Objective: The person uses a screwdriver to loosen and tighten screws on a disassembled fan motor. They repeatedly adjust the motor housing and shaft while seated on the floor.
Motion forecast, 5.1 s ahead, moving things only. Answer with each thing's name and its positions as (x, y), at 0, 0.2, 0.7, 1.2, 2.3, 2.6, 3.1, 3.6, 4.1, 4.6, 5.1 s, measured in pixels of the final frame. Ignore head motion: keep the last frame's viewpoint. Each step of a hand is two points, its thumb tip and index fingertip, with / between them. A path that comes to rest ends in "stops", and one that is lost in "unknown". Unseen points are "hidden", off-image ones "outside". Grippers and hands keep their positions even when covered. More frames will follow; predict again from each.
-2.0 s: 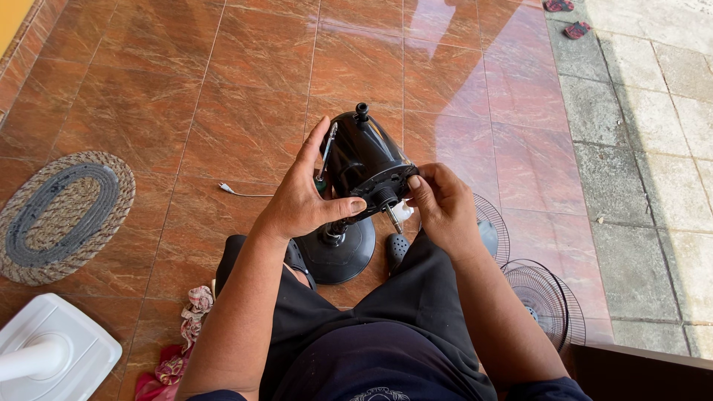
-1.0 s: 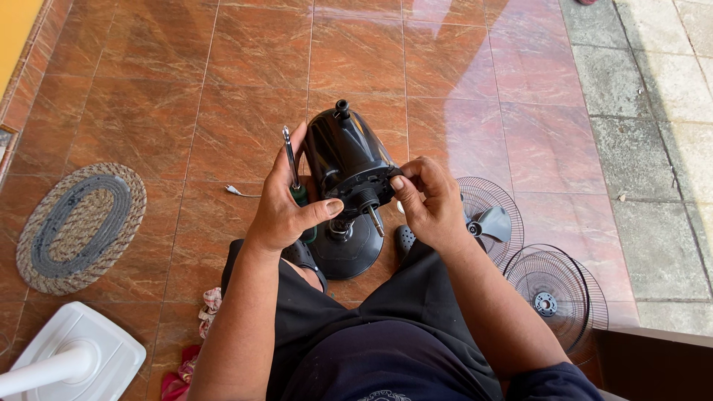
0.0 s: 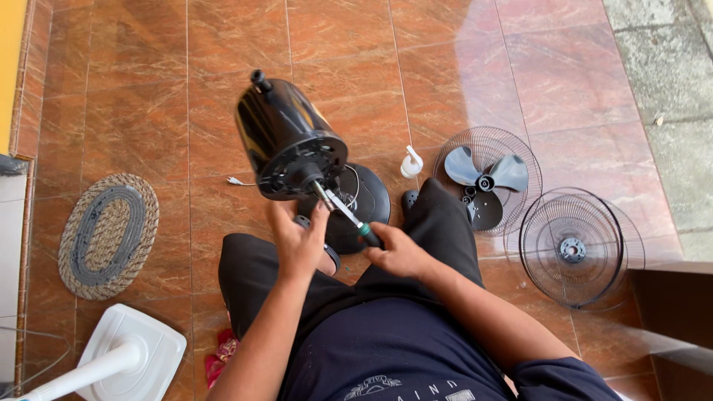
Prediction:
black fan motor on pedestal stand: (287, 136) (279, 128) (251, 123) (341, 172) (317, 170) (317, 170) (310, 155) (325, 167) (317, 166) (315, 164) (306, 168)
green and black screwdriver: (362, 227) (388, 222) (402, 226) (398, 240) (337, 294) (262, 296) (262, 173) (280, 188) (274, 191) (276, 182) (256, 173)
left hand: (325, 203)/(298, 184) (332, 148)/(310, 141) (307, 155)/(296, 154) (333, 223)/(327, 204) (343, 279)/(352, 256) (268, 262)/(283, 237) (328, 189)/(274, 116) (346, 202)/(294, 131) (339, 205)/(287, 132) (334, 197)/(285, 126) (317, 199)/(270, 129)
right hand: (364, 251)/(363, 240) (382, 245)/(382, 239) (393, 247)/(393, 240) (387, 262)/(388, 256) (344, 319)/(343, 294) (391, 214)/(391, 213) (345, 153)/(345, 133) (386, 124)/(374, 125) (353, 164)/(377, 148) (342, 148)/(372, 148) (328, 153)/(363, 150)

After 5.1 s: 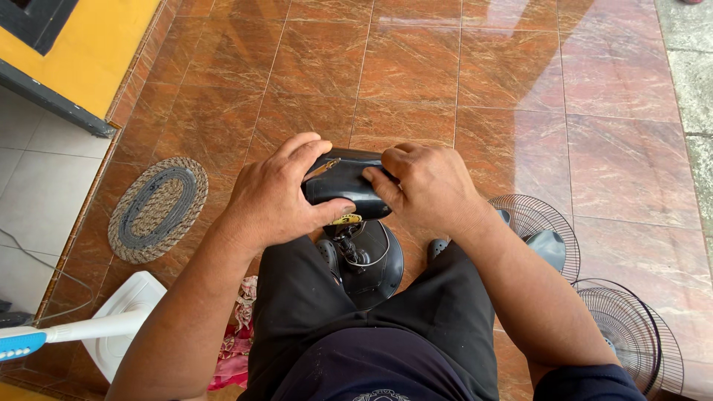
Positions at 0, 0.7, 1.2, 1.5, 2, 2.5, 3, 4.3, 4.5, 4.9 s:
black fan motor on pedestal stand: (345, 184) (340, 188) (336, 185) (338, 186) (336, 185) (335, 183) (329, 184) (329, 184) (319, 186) (325, 185)
left hand: (347, 212)/(323, 145) (341, 218)/(319, 150) (337, 216)/(314, 149) (337, 217)/(314, 149) (337, 216)/(313, 150) (337, 214)/(308, 147) (333, 216)/(308, 149) stops
right hand: (365, 175)/(397, 179) (367, 182)/(390, 184) (360, 185)/(389, 178) (375, 186)/(371, 169) (350, 184)/(384, 179) (362, 164)/(387, 183) (362, 152)/(385, 177) (354, 184)/(361, 172) (338, 190)/(323, 173) (351, 189)/(348, 176)

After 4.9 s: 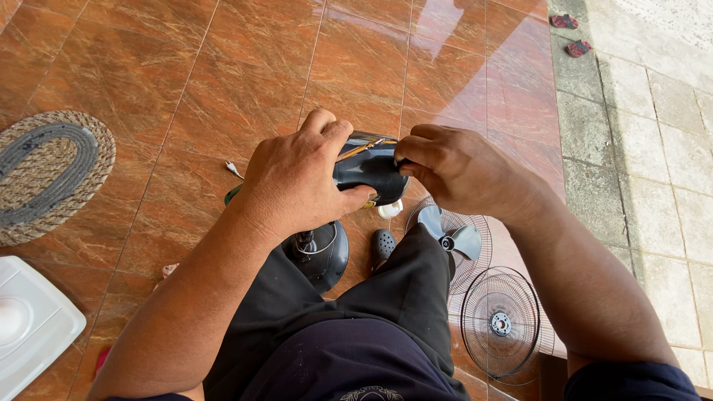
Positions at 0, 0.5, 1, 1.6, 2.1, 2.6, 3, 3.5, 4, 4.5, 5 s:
black fan motor on pedestal stand: (359, 168) (359, 168) (358, 167) (365, 165) (366, 155) (371, 152) (376, 154) (372, 159) (377, 164) (375, 154) (376, 156)
green and black screwdriver: (330, 160) (331, 161) (325, 166) (323, 183) (331, 183) (328, 170) (336, 159) (353, 152) (321, 181) (292, 209) (297, 210)
left hand: (367, 201)/(343, 128) (366, 201)/(343, 130) (360, 206)/(345, 129) (363, 212)/(348, 135) (374, 207)/(351, 131) (371, 198)/(350, 124) (378, 196)/(354, 121) (385, 191)/(367, 124) (392, 166)/(362, 123) (331, 207)/(318, 161) (341, 208)/(330, 162)
right hand: (401, 175)/(399, 162) (389, 171)/(409, 169) (403, 179)/(396, 161) (414, 188)/(410, 161) (406, 184)/(409, 165) (418, 171)/(416, 166) (394, 161)/(416, 156) (400, 146)/(419, 162) (400, 146)/(421, 156) (424, 152)/(403, 125) (411, 189)/(409, 124)

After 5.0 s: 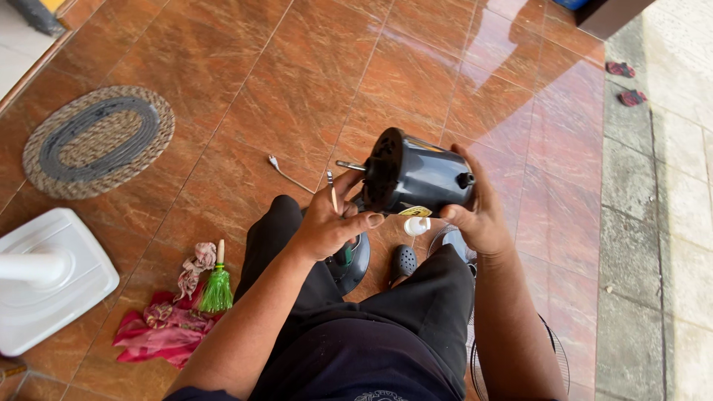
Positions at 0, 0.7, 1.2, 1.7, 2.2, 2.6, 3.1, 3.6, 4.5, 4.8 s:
black fan motor on pedestal stand: (419, 176) (420, 176) (422, 179) (418, 179) (417, 182) (409, 188) (403, 195) (398, 192) (385, 175) (384, 168)
green and black screwdriver: (336, 215) (340, 211) (342, 213) (341, 216) (337, 211) (355, 245) (362, 241) (357, 235) (332, 218) (332, 220)
left hand: (378, 220)/(374, 176) (381, 215)/(377, 172) (384, 215)/(378, 173) (383, 210)/(374, 169) (378, 213)/(371, 171) (378, 203)/(372, 170) (381, 221)/(363, 161) (360, 213)/(355, 200) (331, 183)/(337, 188) (332, 173)/(340, 181)
right hand: (450, 213)/(455, 150) (441, 209)/(457, 152) (450, 204)/(455, 153) (446, 200)/(448, 149) (439, 209)/(447, 155) (417, 225)/(443, 158) (408, 245)/(440, 166) (406, 244)/(443, 166) (406, 216)/(441, 144) (407, 204)/(435, 135)

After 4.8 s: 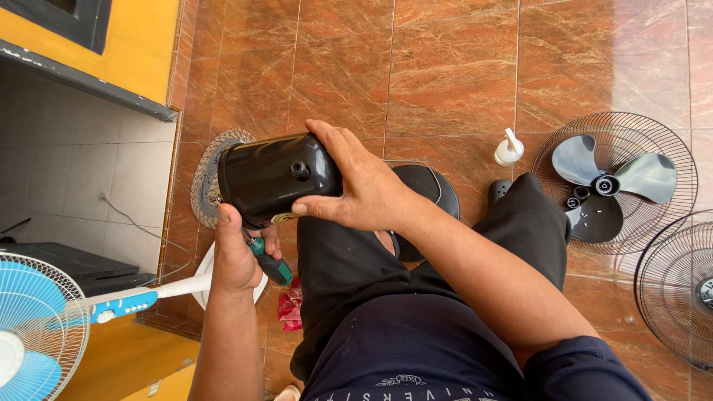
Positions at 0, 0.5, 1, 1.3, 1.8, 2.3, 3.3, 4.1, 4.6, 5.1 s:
black fan motor on pedestal stand: (278, 178) (276, 181) (271, 188) (256, 191) (250, 198) (264, 190) (257, 196) (230, 206) (246, 200) (260, 200)
green and black screwdriver: (256, 245) (213, 283) (218, 179) (214, 178) (218, 187) (230, 189) (231, 192) stops
left hand: (221, 210)/(268, 198) (234, 241)/(225, 221) (279, 182)/(238, 141) (264, 180)/(227, 145) (246, 166)/(233, 155) (244, 164)/(239, 157) (247, 167)/(239, 159) (248, 170)/(239, 161) (248, 174)/(239, 167) (249, 177)/(240, 165)
right hand: (296, 214)/(311, 118) (298, 209)/(313, 118) (303, 186)/(313, 120) (269, 186)/(316, 174) (278, 174)/(301, 171) (298, 174)/(334, 176) (289, 182)/(329, 175) (230, 213)/(228, 190) (270, 199)/(282, 175) (310, 197)/(324, 178)

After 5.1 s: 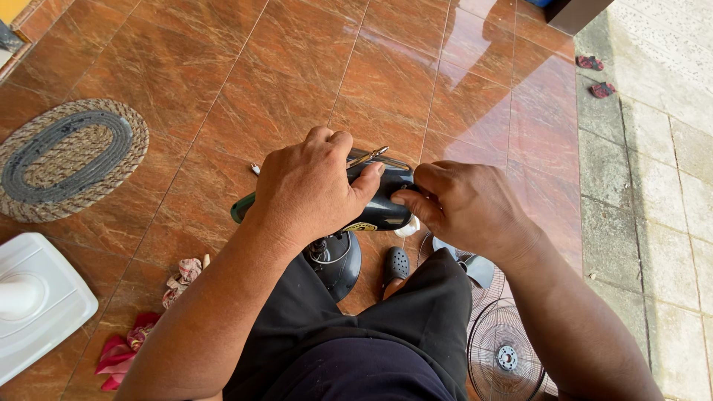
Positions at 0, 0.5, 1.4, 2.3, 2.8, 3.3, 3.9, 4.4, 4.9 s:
black fan motor on pedestal stand: (368, 193) (368, 193) (356, 204) (364, 212) stops
green and black screwdriver: (317, 176) (318, 176) (324, 192) (345, 201) (348, 199) (352, 199) (412, 241) (546, 221) (517, 215)
left hand: (374, 169)/(339, 154) (373, 169)/(339, 153) (372, 184)/(341, 148) (386, 196)/(349, 149) (389, 193)/(352, 150) (392, 193)/(358, 150) (344, 180)/(421, 191) (412, 229)/(399, 184) (415, 223)/(404, 196)
right hand: (408, 206)/(426, 195) (419, 208)/(415, 182) (399, 227)/(411, 198) (412, 231)/(415, 208) (412, 229)/(412, 209) (414, 229)/(416, 207) (463, 310)/(449, 248) (619, 251)/(622, 229) (559, 216)/(566, 200)

